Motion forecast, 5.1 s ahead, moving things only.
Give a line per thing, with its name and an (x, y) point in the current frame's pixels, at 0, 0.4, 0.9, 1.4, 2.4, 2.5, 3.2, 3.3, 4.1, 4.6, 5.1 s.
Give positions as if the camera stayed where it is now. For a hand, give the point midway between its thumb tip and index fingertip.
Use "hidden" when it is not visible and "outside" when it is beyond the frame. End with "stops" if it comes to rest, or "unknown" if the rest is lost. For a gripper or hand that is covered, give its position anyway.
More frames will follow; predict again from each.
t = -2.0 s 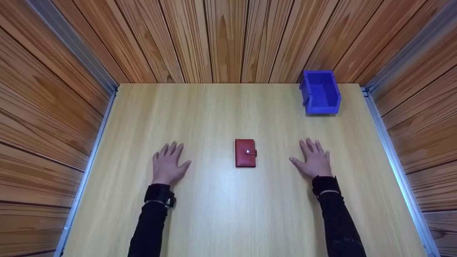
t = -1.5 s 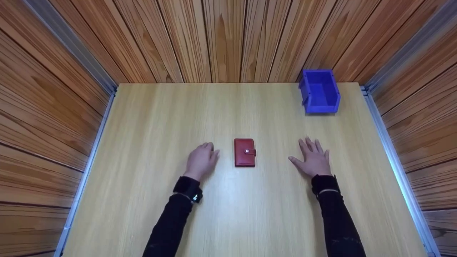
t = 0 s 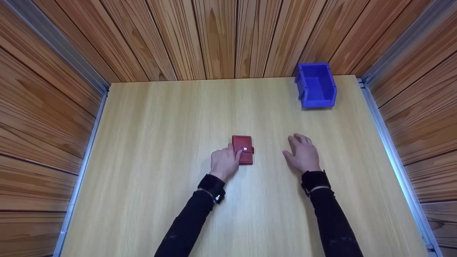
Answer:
left hand: (239, 150) (240, 149) (242, 147) (244, 148) (247, 147) (247, 147) (248, 147) (247, 147) (246, 147) (242, 149) (238, 151)
right hand: (290, 145) (270, 146) (255, 150) (254, 151) (256, 151) (256, 150) (256, 151) (257, 152) (265, 150) stops

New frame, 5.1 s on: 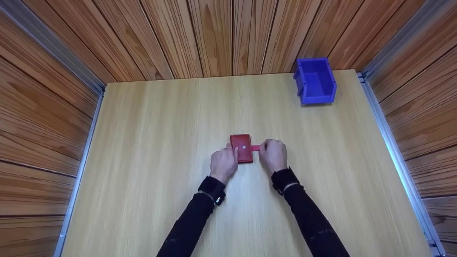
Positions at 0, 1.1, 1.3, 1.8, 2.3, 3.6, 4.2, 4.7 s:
red leather card wallet: (242, 148) (241, 147) (241, 147) (241, 147) (240, 146) (232, 149) stops
left hand: (237, 149) (253, 148) (253, 148) (253, 149) (248, 148) (215, 155) stops

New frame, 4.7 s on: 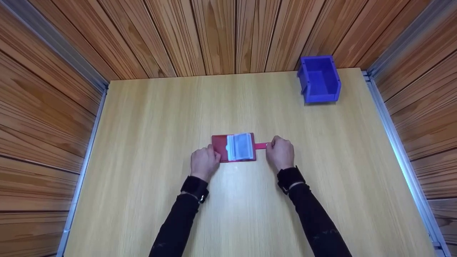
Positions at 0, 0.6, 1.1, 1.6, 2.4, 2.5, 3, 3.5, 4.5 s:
left hand: (217, 154) (220, 149) (221, 149) (222, 148) (218, 142) (220, 142) (222, 145) stops
right hand: (274, 146) (274, 146) (271, 142) (268, 139) (251, 146) (252, 146) (263, 146) (272, 145) (275, 147)

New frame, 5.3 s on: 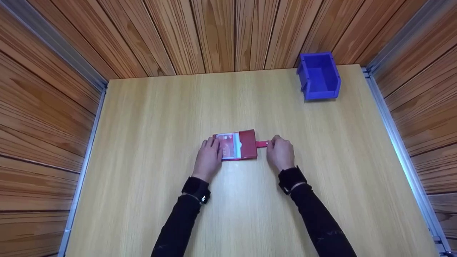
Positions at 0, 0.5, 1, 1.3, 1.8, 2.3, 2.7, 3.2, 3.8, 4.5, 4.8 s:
right hand: (274, 143) (262, 140) (254, 146) (254, 147) (254, 147) (249, 146) (248, 148) (251, 148) (246, 148) (241, 150) (239, 150)

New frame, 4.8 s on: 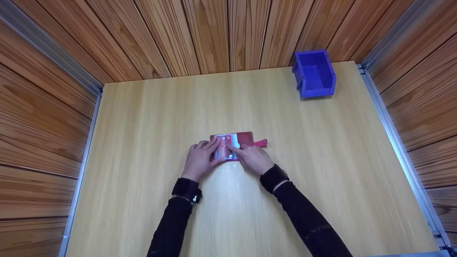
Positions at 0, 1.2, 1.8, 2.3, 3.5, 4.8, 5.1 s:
red VIP card: (224, 148) (225, 147) (228, 146) (229, 147) (232, 146) (236, 146) (238, 146)
right hand: (236, 151) (237, 151) (239, 151) (239, 151) (241, 151) (248, 150) (251, 150)

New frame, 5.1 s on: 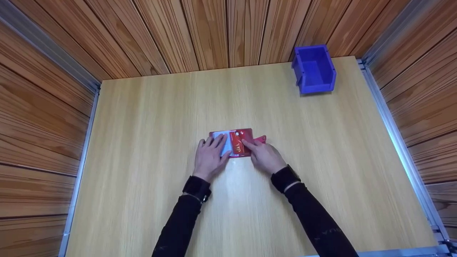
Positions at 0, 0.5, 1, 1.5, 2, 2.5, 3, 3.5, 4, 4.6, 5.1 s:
red VIP card: (238, 143) (244, 142) (245, 142) (245, 141) (250, 139) (258, 132) (273, 116) (294, 96) (321, 80) (318, 81) (315, 86)
right hand: (251, 147) (252, 146) (252, 142) (254, 140) (255, 138) (265, 130) (281, 115) (305, 99) (329, 84) stops

